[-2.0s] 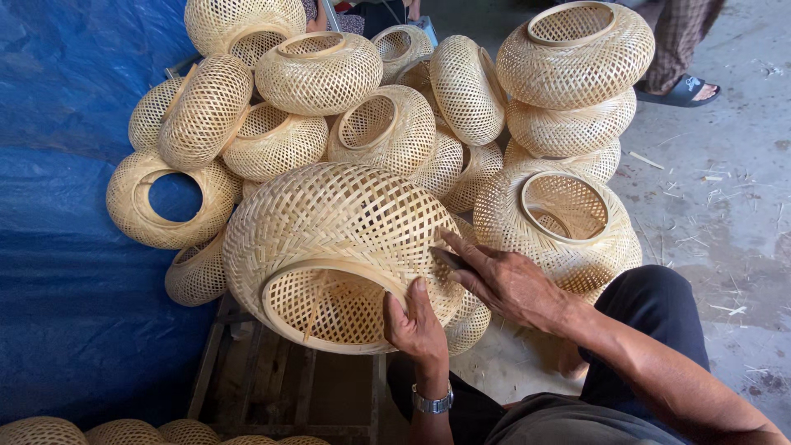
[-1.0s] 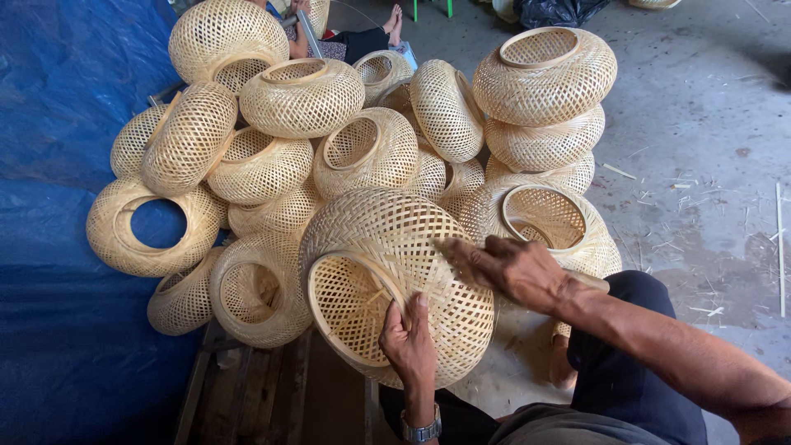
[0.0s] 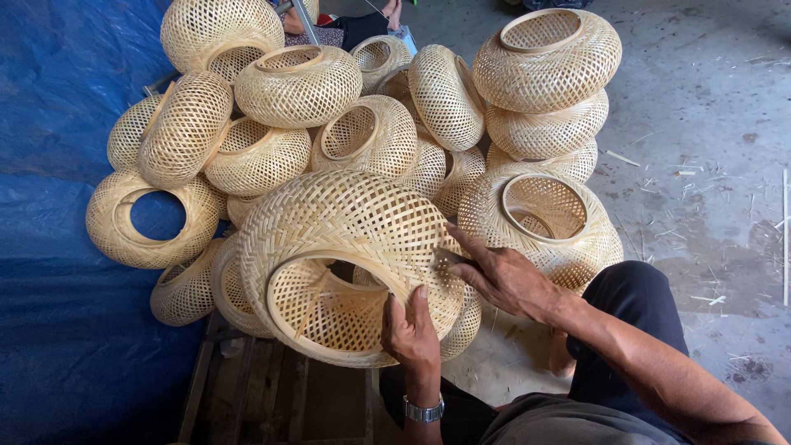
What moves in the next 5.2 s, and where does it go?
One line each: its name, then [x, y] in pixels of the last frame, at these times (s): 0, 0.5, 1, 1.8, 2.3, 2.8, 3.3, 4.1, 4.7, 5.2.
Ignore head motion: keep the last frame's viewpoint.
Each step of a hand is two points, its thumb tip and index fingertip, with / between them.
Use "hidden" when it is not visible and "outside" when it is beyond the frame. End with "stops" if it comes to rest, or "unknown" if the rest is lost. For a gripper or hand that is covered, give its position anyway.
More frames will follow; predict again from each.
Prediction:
round woven bamboo lampshade: [350, 266] [388, 266] [391, 267] [378, 267] [385, 264] [397, 258] [396, 242] [424, 255] [434, 255] [441, 239]
knife with wooden handle: [476, 268] [507, 249] [479, 263] [472, 269] [500, 250] [519, 284] [519, 283] [531, 312] [535, 329] [540, 304]
left hand: [419, 289]/[409, 284] [415, 302]/[406, 289] [418, 301]/[411, 291] [425, 302]/[416, 298] [399, 291]/[399, 285] [357, 267]/[361, 256] [356, 275]/[366, 271] [393, 258]/[398, 238] [454, 237]/[455, 212] [479, 224]/[483, 212]
right hand: [457, 271]/[455, 222] [475, 250]/[473, 233] [453, 273]/[440, 244] [449, 276]/[452, 255] [467, 242]/[464, 225] [480, 253]/[467, 247] [483, 263]/[468, 241] [490, 245]/[484, 248] [494, 242]/[481, 247] [503, 231]/[490, 236]

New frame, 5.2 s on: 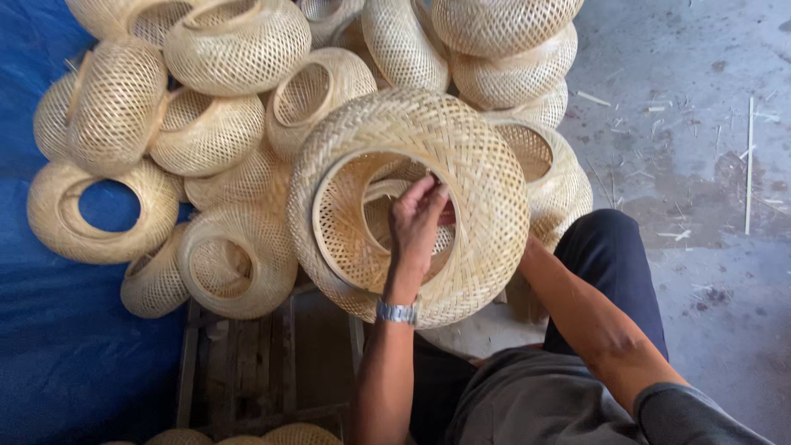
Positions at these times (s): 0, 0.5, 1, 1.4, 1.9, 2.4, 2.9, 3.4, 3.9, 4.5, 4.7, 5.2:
round woven bamboo lampshade: [408, 208] [406, 195] [395, 229] [383, 247] [372, 280] [380, 283] [375, 284] [377, 283] [379, 281] [377, 286] [359, 283] [321, 293]
knife with wooden handle: [515, 264] [519, 241] [517, 296] [524, 236] [508, 269] [507, 275] [505, 275] [505, 274] [504, 275] [511, 291] [514, 298] [505, 282]
left hand: [444, 190]/[449, 175] [365, 231]/[369, 216] [357, 299]/[343, 284] [287, 337]/[306, 305] [289, 358]/[302, 329] [340, 367]/[334, 357] [337, 276]/[348, 275] [355, 292]/[352, 281] [390, 288]/[352, 279] [362, 263]/[356, 245] [351, 256]/[343, 236] [356, 280]/[357, 271]
right hand: [474, 192]/[461, 198] [501, 185]/[493, 203] [519, 203]/[485, 211] [499, 217]/[485, 198] [462, 262]/[458, 212] [467, 265]/[456, 223] [466, 265]/[455, 222] [467, 266]/[456, 222] [467, 265]/[457, 220] [467, 273]/[456, 225] [480, 259]/[473, 232] [468, 250]/[470, 268]

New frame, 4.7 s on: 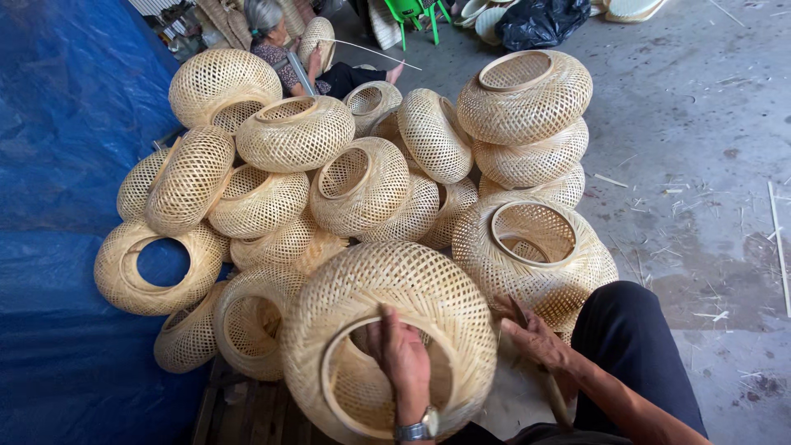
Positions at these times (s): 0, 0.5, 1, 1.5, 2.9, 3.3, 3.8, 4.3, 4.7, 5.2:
round woven bamboo lampshade: [388, 341] [350, 351] [368, 343] [375, 336] [365, 340] [404, 346] [412, 331] [365, 326] [378, 341] [381, 349]
knife with wooden handle: [543, 368] [532, 351] [482, 312] [489, 312] [503, 282] [496, 289] [522, 241] [527, 298] [467, 297] [464, 296]
left hand: [383, 314]/[375, 296] [385, 340]/[385, 332] [420, 352]/[417, 333] [371, 334]/[365, 317] [391, 338]/[391, 321] [398, 341]/[400, 329] [396, 336]/[393, 324] [398, 329]/[395, 317] [401, 340]/[399, 329] [402, 341]/[394, 320]
right hand: [506, 325]/[498, 299] [493, 316]/[496, 336] [434, 319]/[431, 259] [443, 312]/[435, 263] [432, 312]/[395, 304] [437, 323]/[400, 317] [468, 234]/[451, 212] [462, 317]/[437, 289] [429, 347]/[405, 329] [424, 353]/[397, 329]

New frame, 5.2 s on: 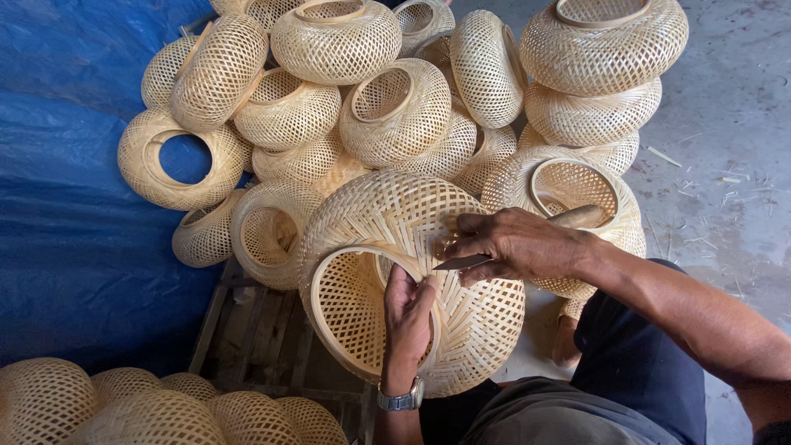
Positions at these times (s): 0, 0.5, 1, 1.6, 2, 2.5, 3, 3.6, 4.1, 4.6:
round woven bamboo lampshade: [410, 281] [399, 275] [402, 276] [411, 278] [407, 280] [399, 281] [398, 272] [394, 279] [400, 283] [391, 279]
knife with wooden handle: [519, 242] [514, 238] [511, 242] [512, 245] [512, 247] [505, 257] [538, 278] [525, 279] [530, 262] [522, 267]
left hand: [434, 277]/[428, 254] [432, 280]/[424, 245] [430, 279]/[421, 247] [430, 280]/[423, 248] [429, 285]/[421, 250] [431, 281]/[430, 263] [413, 277]/[411, 256] [416, 277]/[416, 263] [411, 273]/[412, 262] [412, 274]/[410, 258]
right hand: [463, 292]/[437, 263] [460, 285]/[434, 261] [460, 285]/[444, 263] [459, 291]/[438, 272] [465, 294]/[437, 276] [462, 296]/[436, 280] [469, 283]/[455, 246] [458, 292]/[429, 267] [474, 235]/[455, 208] [448, 290]/[420, 250]

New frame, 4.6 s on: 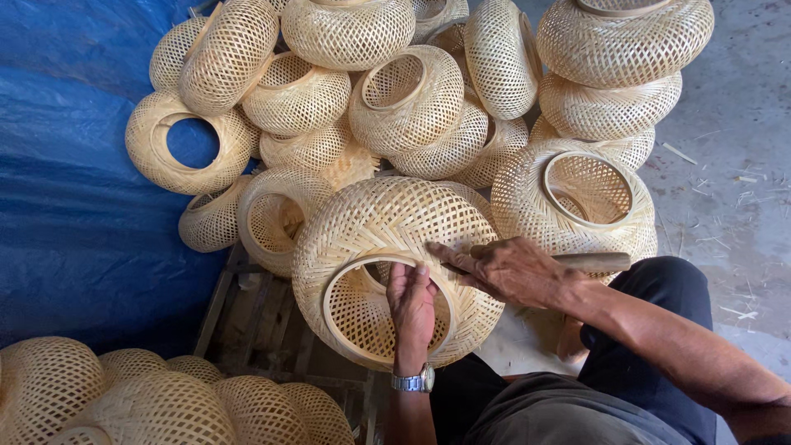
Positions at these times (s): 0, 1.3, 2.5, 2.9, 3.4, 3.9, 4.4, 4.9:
knife with wooden handle: [534, 263] [537, 254] [527, 251] [523, 249] [527, 246] [525, 246] [519, 243] [548, 213]
right hand: [458, 285]/[429, 244] [464, 271]/[444, 224] [459, 277]/[428, 243] [458, 273]/[430, 253] [472, 251]/[437, 236] [468, 254]/[425, 236] [477, 247]/[437, 247] [488, 196]/[472, 158]

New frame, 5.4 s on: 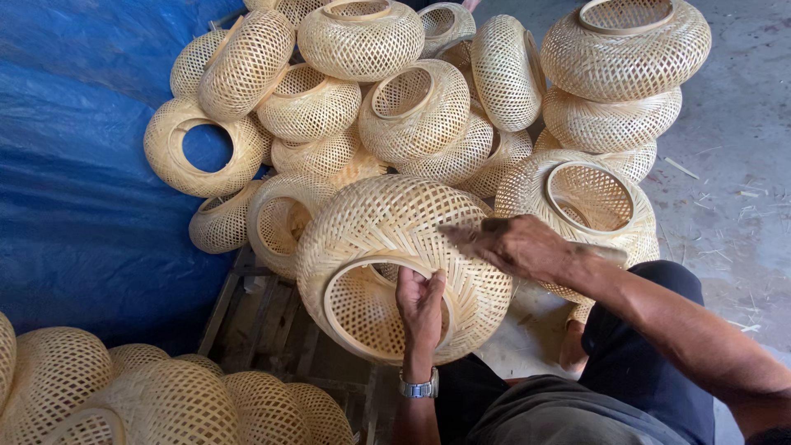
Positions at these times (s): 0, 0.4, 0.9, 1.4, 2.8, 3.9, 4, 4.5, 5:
round woven bamboo lampshade: [403, 269] [402, 272] [409, 270] [411, 272] [400, 274] [408, 270] [408, 269] [423, 269] [435, 269]
knife with wooden handle: [538, 247] [544, 255] [535, 251] [544, 243] [523, 309] [506, 322] [510, 318] [514, 256] [527, 229]
left hand: [442, 273]/[429, 252] [437, 275]/[426, 256] [438, 277]/[428, 255] [447, 274]/[436, 255] [449, 271]/[434, 252] [428, 272]/[418, 252] [428, 273]/[419, 253] [438, 270]/[437, 261] [440, 267]/[448, 262]
right hand: [467, 259]/[446, 241] [474, 272]/[447, 221] [473, 281]/[441, 259] [473, 244]/[454, 205] [474, 281]/[441, 258] [461, 288]/[426, 260] [462, 289]/[429, 263] [470, 260]/[450, 229] [493, 260]/[444, 249]

